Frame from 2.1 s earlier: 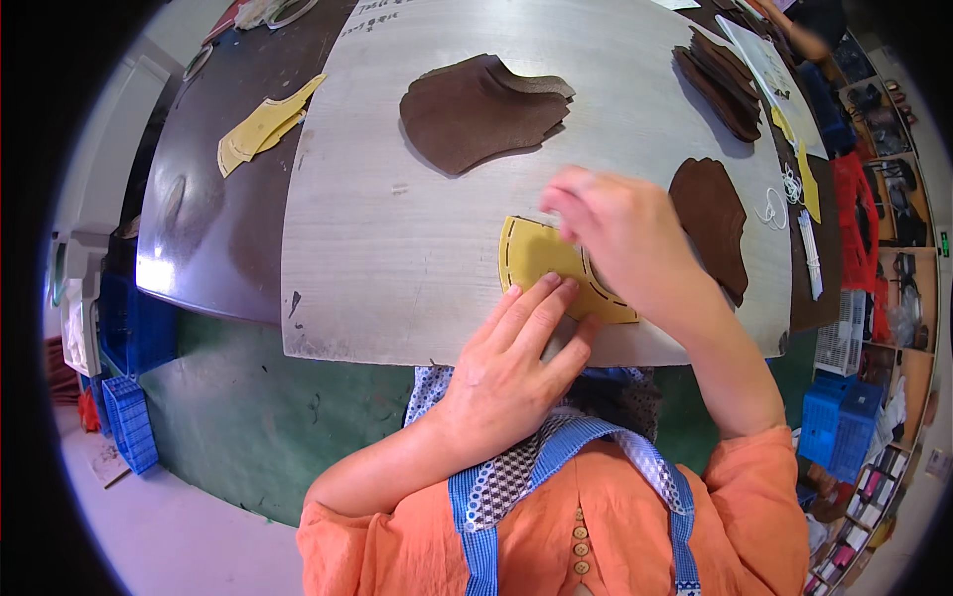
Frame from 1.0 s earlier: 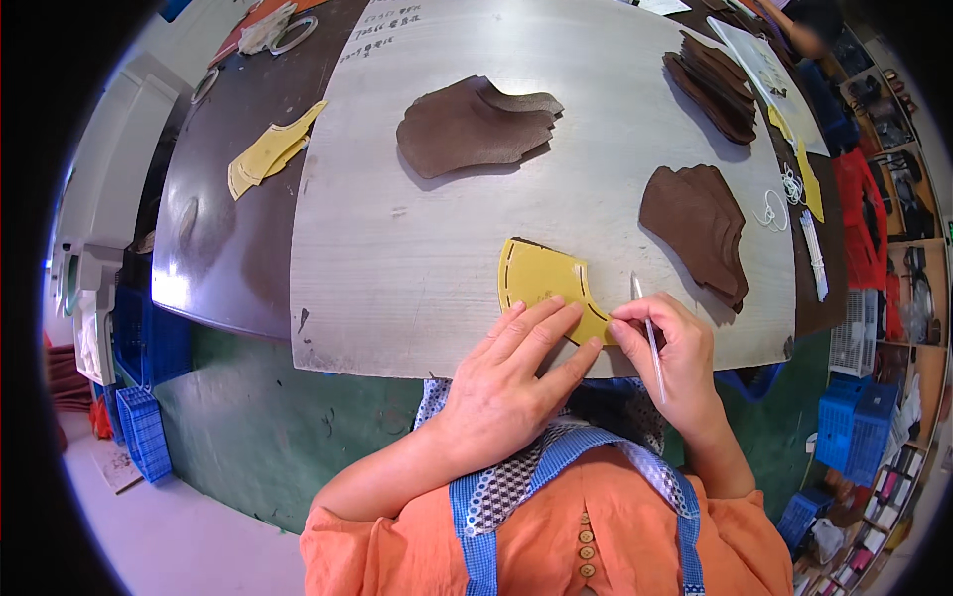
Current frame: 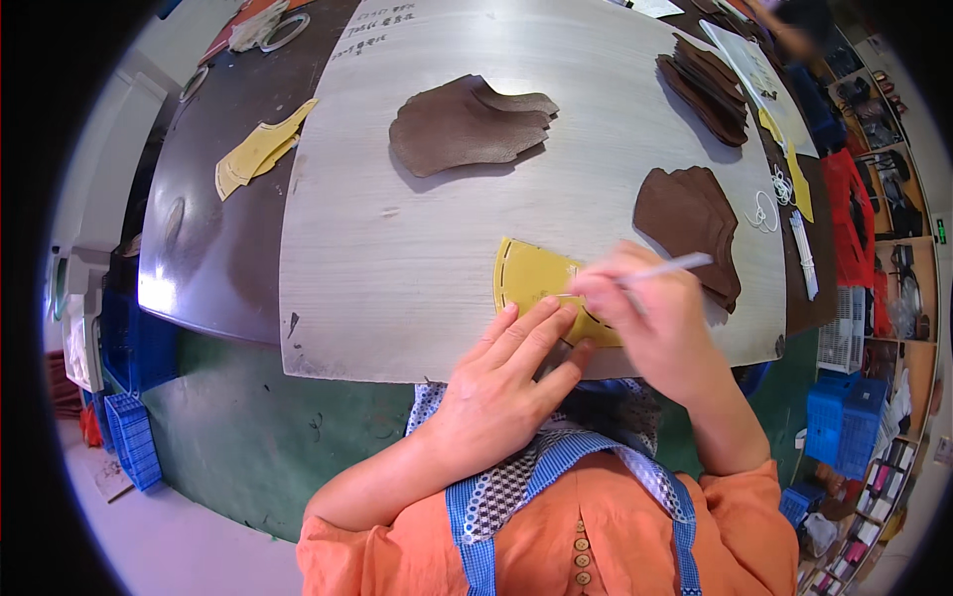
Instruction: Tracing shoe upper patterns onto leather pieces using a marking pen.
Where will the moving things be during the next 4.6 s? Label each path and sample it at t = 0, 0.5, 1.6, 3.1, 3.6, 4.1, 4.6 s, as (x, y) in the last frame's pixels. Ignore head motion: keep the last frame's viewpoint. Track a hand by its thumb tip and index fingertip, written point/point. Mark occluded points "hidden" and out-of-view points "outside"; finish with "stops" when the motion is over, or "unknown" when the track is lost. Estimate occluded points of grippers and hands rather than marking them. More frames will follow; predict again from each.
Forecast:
yellow shoe pattern template: (542, 283) (547, 285) (614, 277) (525, 278) (585, 260) (576, 284) (545, 281)
silver marking pen: (640, 274) (640, 291) (716, 331) (529, 226) (687, 319) (684, 334) (689, 291)
brown leather shoe piece: hidden hidden (540, 278) hidden hidden (680, 231) hidden
brown leather shoe piece: hidden hidden (473, 166) (473, 166) (473, 166) (531, 281) hidden
left hand: (556, 383)/(579, 350) (562, 379)/(584, 351) (528, 381)/(547, 316) (568, 372)/(593, 338) (553, 341)/(578, 296) (548, 377)/(571, 336) (571, 376)/(599, 337)
right hand: (584, 282)/(591, 287) (600, 288)/(602, 289) (687, 314)/(687, 313) (524, 239)/(519, 239) (647, 307)/(659, 300) (646, 322)/(649, 315) (653, 263)/(641, 253)

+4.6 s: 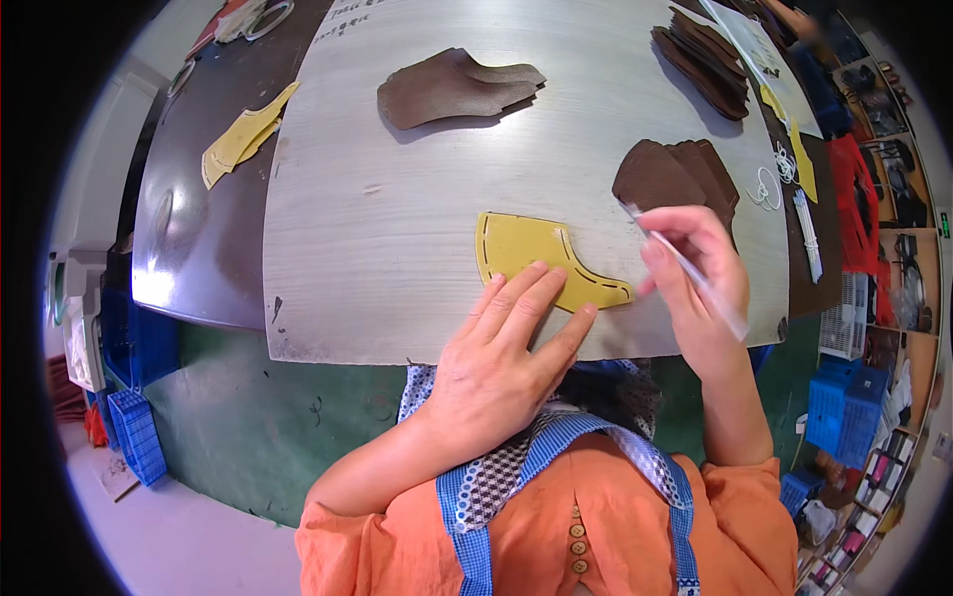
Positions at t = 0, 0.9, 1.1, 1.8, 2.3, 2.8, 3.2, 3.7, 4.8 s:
yellow shoe pattern template: (536, 256) (519, 252) (510, 248) (538, 256) (537, 252) (692, 198) (555, 267) (539, 263) (531, 260)
silver marking pen: (688, 268) (530, 180) (558, 223) (700, 280) (684, 291) (759, 277) (668, 326) (696, 278) (625, 252)
brown leather shoe piece: hidden hidden hidden hidden hidden (451, 96) (520, 261) hidden hidden
left hand: (564, 356)/(592, 315) (565, 359)/(584, 317) (565, 358)/(588, 320) (561, 355)/(593, 308) (560, 352)/(592, 308) (456, 215)/(452, 133) (551, 362)/(583, 323) (557, 360)/(586, 323) (553, 360)/(575, 326)
right hand: (649, 237)/(637, 227) (500, 205)/(503, 198) (524, 226)/(532, 223) (652, 282)/(655, 285) (640, 279)/(645, 276) (743, 245)/(747, 246) (629, 312)/(636, 303) (645, 252)/(641, 243) (558, 263)/(563, 269)

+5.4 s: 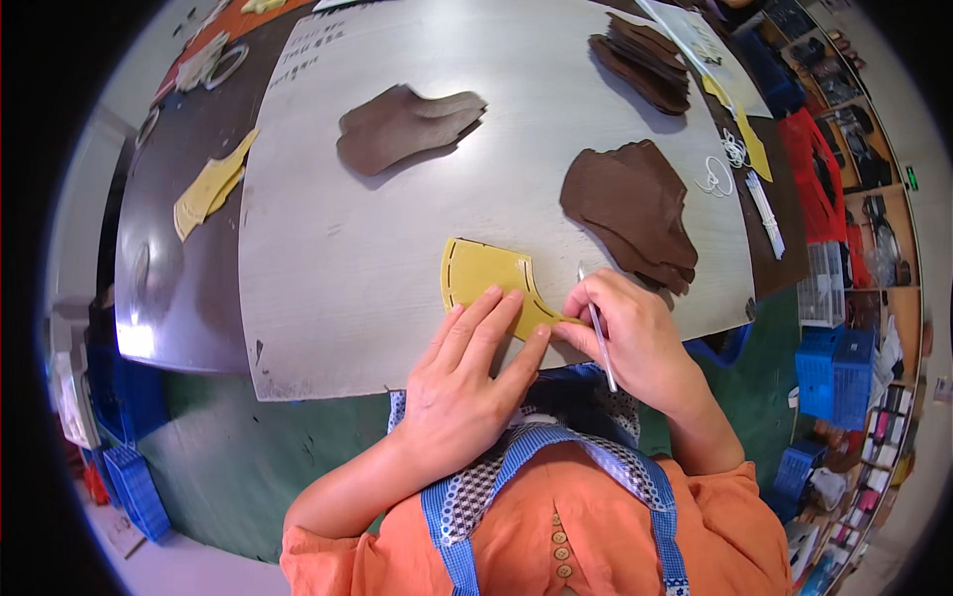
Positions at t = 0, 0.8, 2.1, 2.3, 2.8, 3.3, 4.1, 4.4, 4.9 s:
yellow shoe pattern template: (494, 280) (665, 169) (505, 261) (506, 259) (511, 260) (508, 259) (526, 277) (509, 266) (506, 269)
silver marking pen: (597, 328) (732, 232) (626, 280) (629, 241) (594, 200) (610, 295) (640, 310) (616, 302) (634, 266)
brown leather shoe piece: hidden (406, 143) hidden hidden hidden hidden (656, 186) stops
brown leather shoe piece: hidden hidden (402, 118) (402, 118) (402, 118) (402, 118) (498, 251) (491, 264) (488, 269)
left hand: (523, 373)/(544, 331) (416, 229)/(410, 171) (533, 352)/(554, 310) (533, 352)/(551, 309) (536, 358)/(551, 315) (532, 353)/(557, 305) (534, 357)/(560, 318) (540, 357)/(562, 309) (539, 362)/(558, 309)
right hand: (567, 332)/(582, 311) (714, 225)/(713, 223) (589, 278)/(588, 286) (593, 252)/(598, 257) (550, 212)/(545, 214) (593, 282)/(597, 267) (601, 306)/(604, 296) (584, 300)/(591, 275) (594, 259)/(582, 264)

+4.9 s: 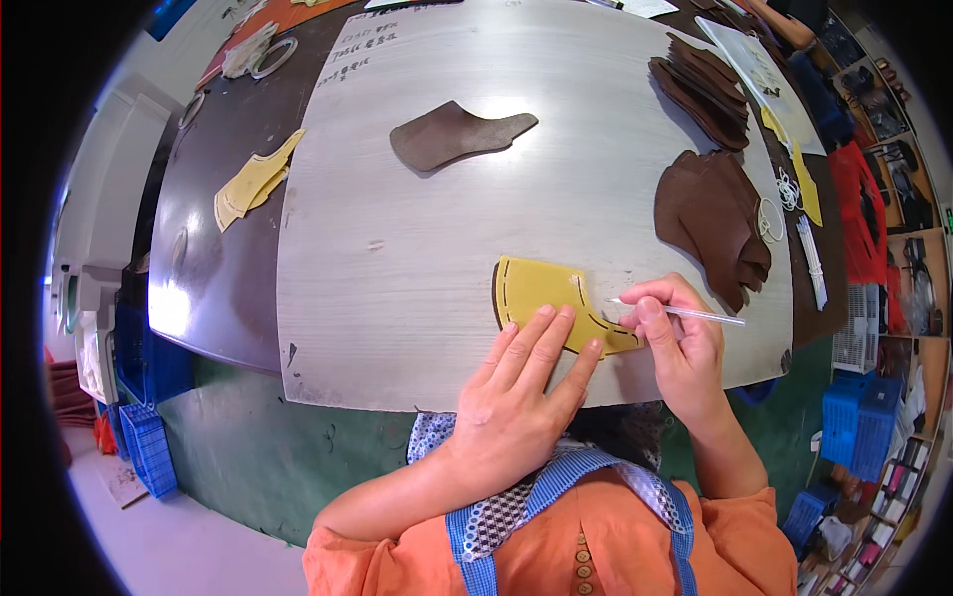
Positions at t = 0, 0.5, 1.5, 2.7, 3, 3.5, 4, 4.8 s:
yellow shoe pattern template: (551, 298) (548, 298) (540, 293) (565, 301) (557, 301) (555, 298) (533, 305) (692, 240)
silver marking pen: (679, 311) (672, 294) (540, 231) (668, 362) (667, 348) (654, 310) (534, 268) (734, 235)
brown leather shoe piece: (533, 299) hidden hidden (708, 246) (708, 246) (708, 246) (708, 246) hidden
brown leather shoe piece: (454, 136) (454, 136) (454, 136) (549, 303) hidden hidden hidden hidden
left hand: (572, 395)/(598, 346) (567, 390)/(592, 342) (571, 390)/(592, 343) (579, 395)/(609, 359) (572, 397)/(605, 355) (574, 392)/(605, 355) (579, 398)/(602, 361) (592, 250)/(643, 205)
right hand: (640, 300)/(627, 303) (632, 290)/(622, 290) (521, 252)/(525, 246) (639, 347)/(646, 340) (645, 334)/(653, 314) (626, 299)/(625, 305) (519, 281)/(513, 273) (704, 243)/(727, 223)

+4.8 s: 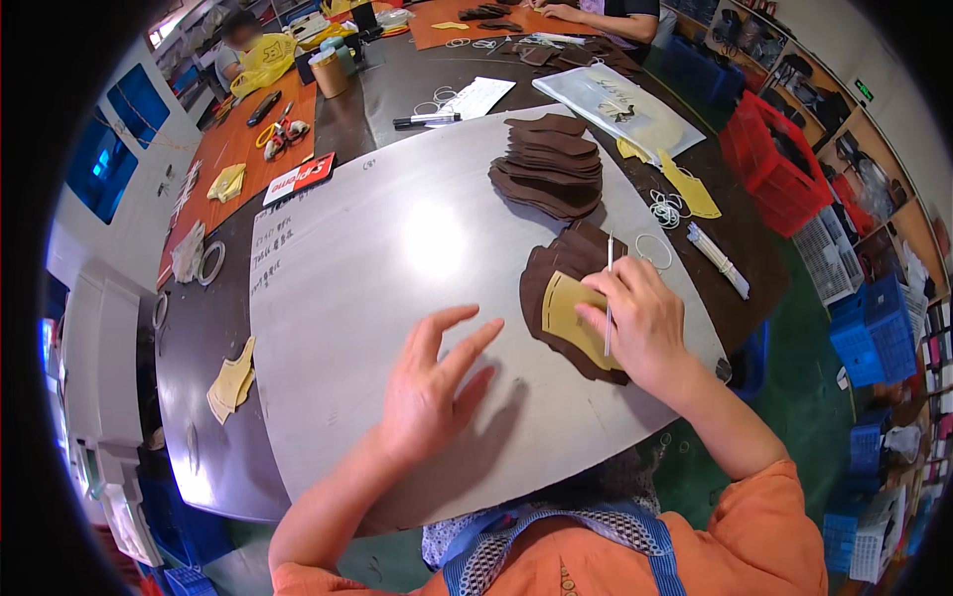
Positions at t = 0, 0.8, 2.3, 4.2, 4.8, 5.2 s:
yellow shoe pattern template: (578, 316) (580, 357) (560, 304) (484, 424) (460, 428) (464, 429)
silver marking pen: (609, 295) hidden (590, 287) (561, 380) (526, 386) (513, 379)
thick stack of dark brown leather pieces: (549, 167) (545, 177) (342, 361) (321, 351) stops
loose pile of brown leather pieces: (573, 291) (573, 291) (577, 279) (577, 255) stops
brown leather shoe piece: hidden hidden hidden (418, 444) (446, 427) hidden
left hand: (481, 373)/(500, 325) (544, 182)/(533, 180) (337, 403)/(309, 317) (472, 500)/(468, 475) (473, 492)/(477, 455) (481, 493)/(478, 456)
right hand: (587, 314)/(595, 290) (560, 159)/(554, 151) (552, 333)/(551, 270) (521, 395)/(520, 394) (493, 416)/(496, 408) (482, 414)/(487, 377)

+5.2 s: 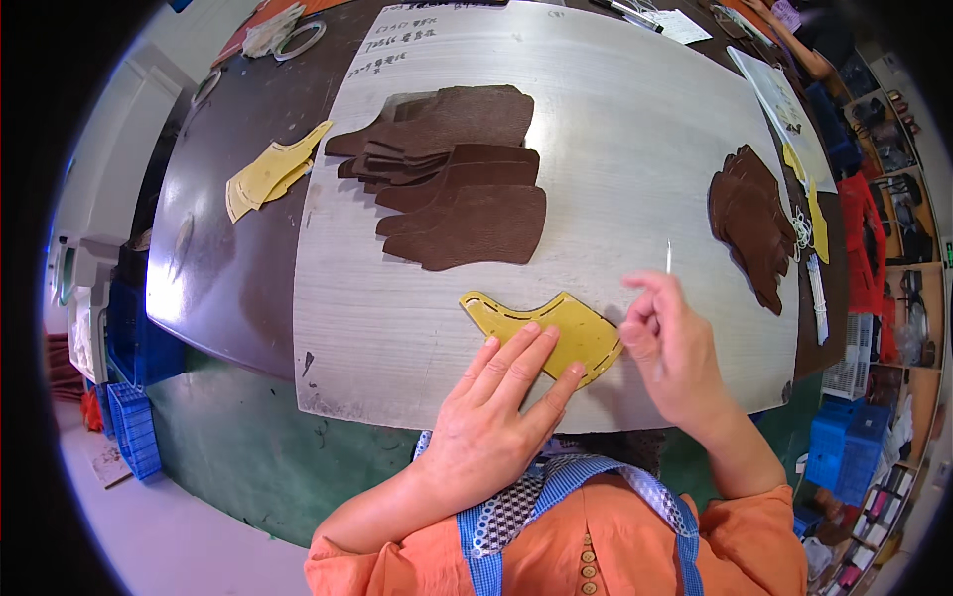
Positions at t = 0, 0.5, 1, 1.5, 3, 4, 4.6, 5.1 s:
yellow shoe pattern template: (554, 331) (550, 329) (519, 322) (553, 327) hidden (558, 328) (690, 235) (566, 327)
silver marking pen: (664, 304) (586, 278) (557, 298) (637, 374) (646, 327) (660, 343) (759, 303) (660, 346)
brown leather shoe piece: hidden hidden hidden hidden (465, 203) (465, 203) (495, 237) (557, 325)
right hand: (614, 326)/(628, 287) (535, 278)/(520, 250) (522, 307)/(531, 305) (592, 382)/(601, 373) (615, 315)/(625, 300) (619, 354)/(622, 347) (733, 262)/(739, 256) (623, 336)/(631, 319)

